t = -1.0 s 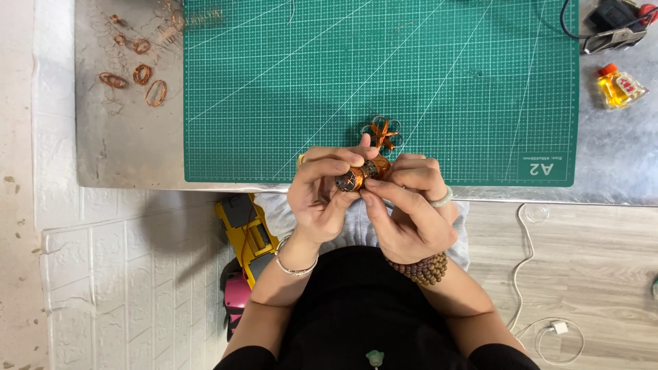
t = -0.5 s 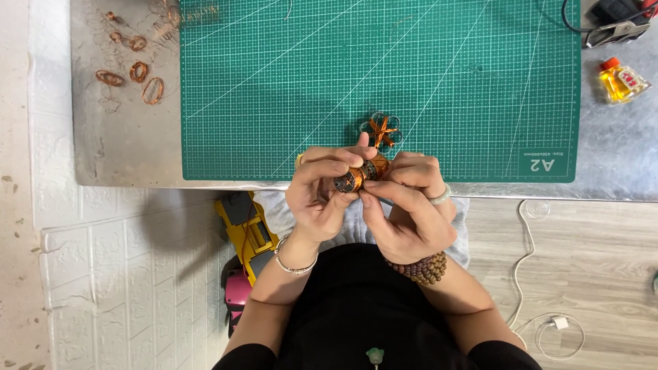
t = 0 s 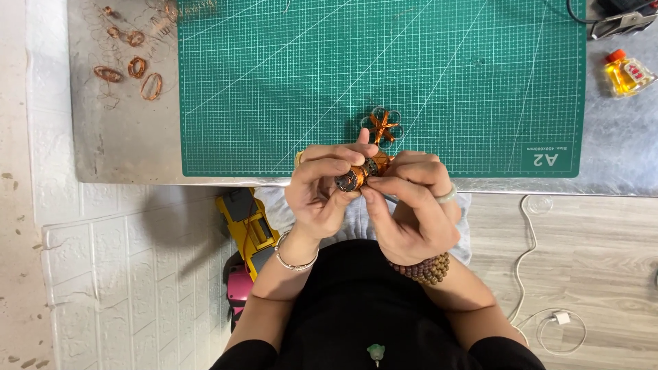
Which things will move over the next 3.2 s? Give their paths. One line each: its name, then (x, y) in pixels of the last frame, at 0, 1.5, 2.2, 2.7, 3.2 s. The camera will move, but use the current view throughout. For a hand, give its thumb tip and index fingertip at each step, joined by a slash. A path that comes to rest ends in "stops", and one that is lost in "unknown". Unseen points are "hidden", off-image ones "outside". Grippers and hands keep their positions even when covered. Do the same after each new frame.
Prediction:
copper wire-wrapped cylindrical model: (364, 173) (371, 150) (362, 157) (365, 158) (362, 150)
left hand: (357, 193)/(349, 170) (352, 155)/(354, 120) (348, 161)/(353, 132) (349, 164)/(354, 134) (352, 157)/(353, 127)
right hand: (365, 178)/(370, 179) (357, 157)/(366, 128) (356, 160)/(363, 135) (360, 161)/(369, 136) (354, 152)/(364, 130)

